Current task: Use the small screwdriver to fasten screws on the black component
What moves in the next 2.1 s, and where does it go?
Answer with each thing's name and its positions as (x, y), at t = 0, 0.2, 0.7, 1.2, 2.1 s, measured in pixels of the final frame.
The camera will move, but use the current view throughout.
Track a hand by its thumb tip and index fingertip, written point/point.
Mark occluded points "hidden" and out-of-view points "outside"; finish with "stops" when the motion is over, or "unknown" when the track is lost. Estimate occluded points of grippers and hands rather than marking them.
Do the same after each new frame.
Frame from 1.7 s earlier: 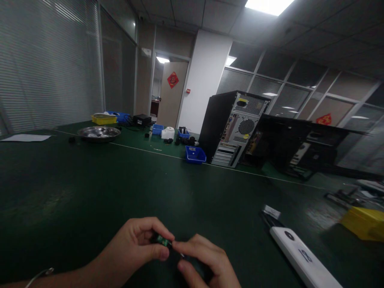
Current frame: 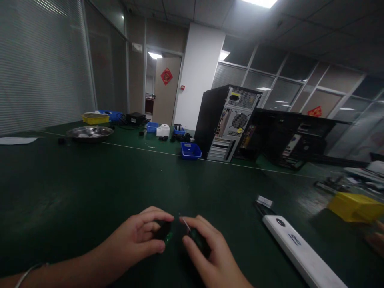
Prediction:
small green-handled screwdriver: (193, 233) (195, 229) (182, 253) (176, 266) (187, 237)
black plastic component: (164, 230) (160, 245) (160, 224) (160, 223) (163, 241)
small green circuit board: (168, 237) (165, 254) (167, 258) (168, 252) (168, 241)
left hand: (166, 248)/(175, 224) (160, 273)/(174, 242) (165, 232)/(168, 218) (164, 218)/(168, 214) (169, 256)/(173, 240)
right hand: (186, 239)/(177, 222) (188, 233)/(180, 221) (178, 263)/(167, 262) (177, 270)/(166, 267) (176, 239)/(171, 245)

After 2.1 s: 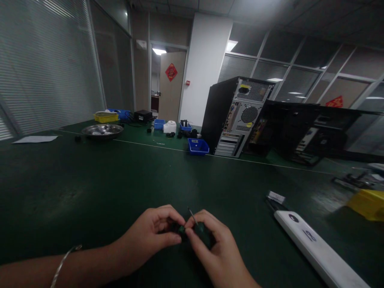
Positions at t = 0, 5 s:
black plastic component: (176, 230) (172, 220)
small green circuit board: (181, 230) (173, 219)
left hand: (183, 244)/(186, 230) (178, 228)/(183, 218)

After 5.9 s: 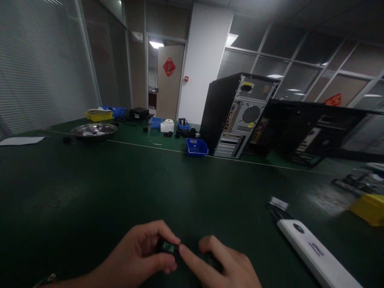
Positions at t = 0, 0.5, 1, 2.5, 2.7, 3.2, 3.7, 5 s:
small green-handled screwdriver: (203, 257) (201, 259) (202, 264) (201, 261) (201, 261) (201, 262) (202, 263) (199, 266)
black plastic component: (168, 249) (176, 244) (174, 240) (171, 241) (170, 243) (170, 246) (172, 247) (167, 287)
small green circuit board: (168, 247) (178, 241) (177, 241) (172, 238) (172, 240) (172, 243) (173, 243) (179, 266)
left hand: (178, 264)/(180, 246) (180, 244)/(184, 235) (179, 244)/(177, 227) (175, 247)/(185, 238) (175, 250)/(184, 242) (175, 255)/(182, 243) (179, 259)/(182, 243) outside/(165, 277)

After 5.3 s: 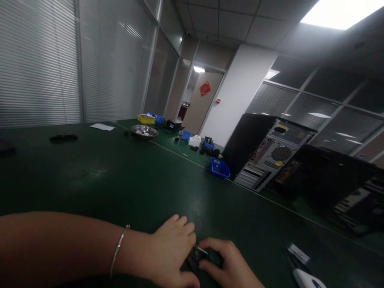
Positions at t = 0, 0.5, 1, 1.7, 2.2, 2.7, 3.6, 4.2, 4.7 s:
small green-handled screwdriver: (211, 254) (217, 272) (232, 274) (231, 276) (228, 287) outside (238, 263) (227, 278) (229, 282)
black plastic component: (192, 263) (194, 270) (210, 257) (209, 265) (209, 264) (210, 259) (196, 235) (200, 251) (201, 254)
small green circuit board: (197, 254) hidden hidden (212, 265) hidden hidden hidden (198, 247) (201, 251)
left hand: outside/(193, 251) outside/(200, 266) (217, 256)/(216, 245) (217, 270)/(217, 253) (222, 277)/(218, 257) (221, 277)/(218, 258) (204, 233)/(209, 231) (206, 260)/(213, 254) (207, 265)/(215, 263)
right hand: (203, 266)/(195, 258) (202, 275)/(199, 269) (218, 269)/(214, 256) (213, 275)/(211, 263) (212, 281)/(208, 268) (211, 279)/(207, 264) (229, 261)/(223, 243) (221, 278)/(206, 256) (221, 279)/(207, 259)

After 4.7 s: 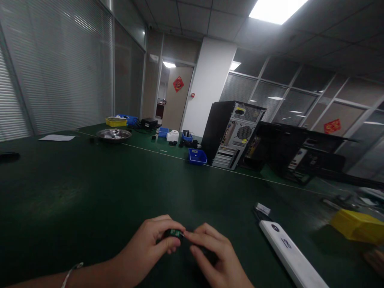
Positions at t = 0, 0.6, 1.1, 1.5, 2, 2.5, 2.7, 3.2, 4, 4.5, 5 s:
small green-handled screwdriver: (199, 248) (219, 218) (195, 243) (192, 253) (198, 244) (197, 248) (198, 247) (199, 248) (204, 238) (204, 239) (191, 246)
black plastic component: (174, 234) (173, 227) (176, 229) (173, 225) (174, 230) (175, 233) (174, 232) (174, 233) (174, 246) (175, 254) (172, 252)
small green circuit board: (176, 233) (173, 224) (176, 226) (170, 223) (174, 229) (175, 232) (175, 231) (175, 231) (180, 246) (183, 256) (182, 254)
left hand: (180, 242)/(188, 238) (179, 233)/(177, 225) (180, 228)/(181, 223) (176, 220)/(182, 214) (185, 238)/(190, 228) (180, 239)/(188, 233) (180, 239)/(188, 235) (180, 239)/(187, 235) (178, 255)/(185, 260) (181, 248)/(184, 243) (177, 278)/(177, 254)
right hand: (193, 248)/(179, 236) (212, 218)/(206, 207) (191, 248)/(181, 229) (186, 258)/(174, 239) (193, 247)/(180, 232) (191, 250)/(178, 236) (191, 249)/(178, 237) (191, 247)/(180, 236) (197, 238)/(187, 226) (198, 239)/(188, 231) (190, 267)/(185, 252)

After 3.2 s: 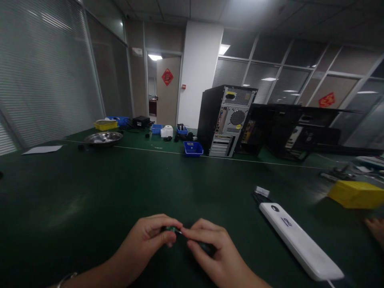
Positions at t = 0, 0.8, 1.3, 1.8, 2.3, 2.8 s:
small green-handled screwdriver: (197, 242) (201, 232) (201, 232) (190, 241) (202, 229) (199, 242)
black plastic component: (170, 231) (172, 244) (173, 252) (171, 250) (178, 236) (178, 238)
small green circuit board: (171, 229) (178, 243) (182, 252) (181, 250) (186, 233) (185, 239)
left hand: (177, 235)/(184, 231) (176, 252)/(185, 255) (179, 244)/(182, 239) (178, 275)/(176, 251) (182, 260)/(181, 229) (187, 264)/(180, 234)
right hand: (189, 242)/(176, 234) (194, 233)/(183, 222) (195, 234)/(184, 227) (190, 261)/(184, 248) (192, 243)/(195, 239) (191, 252)/(191, 251)

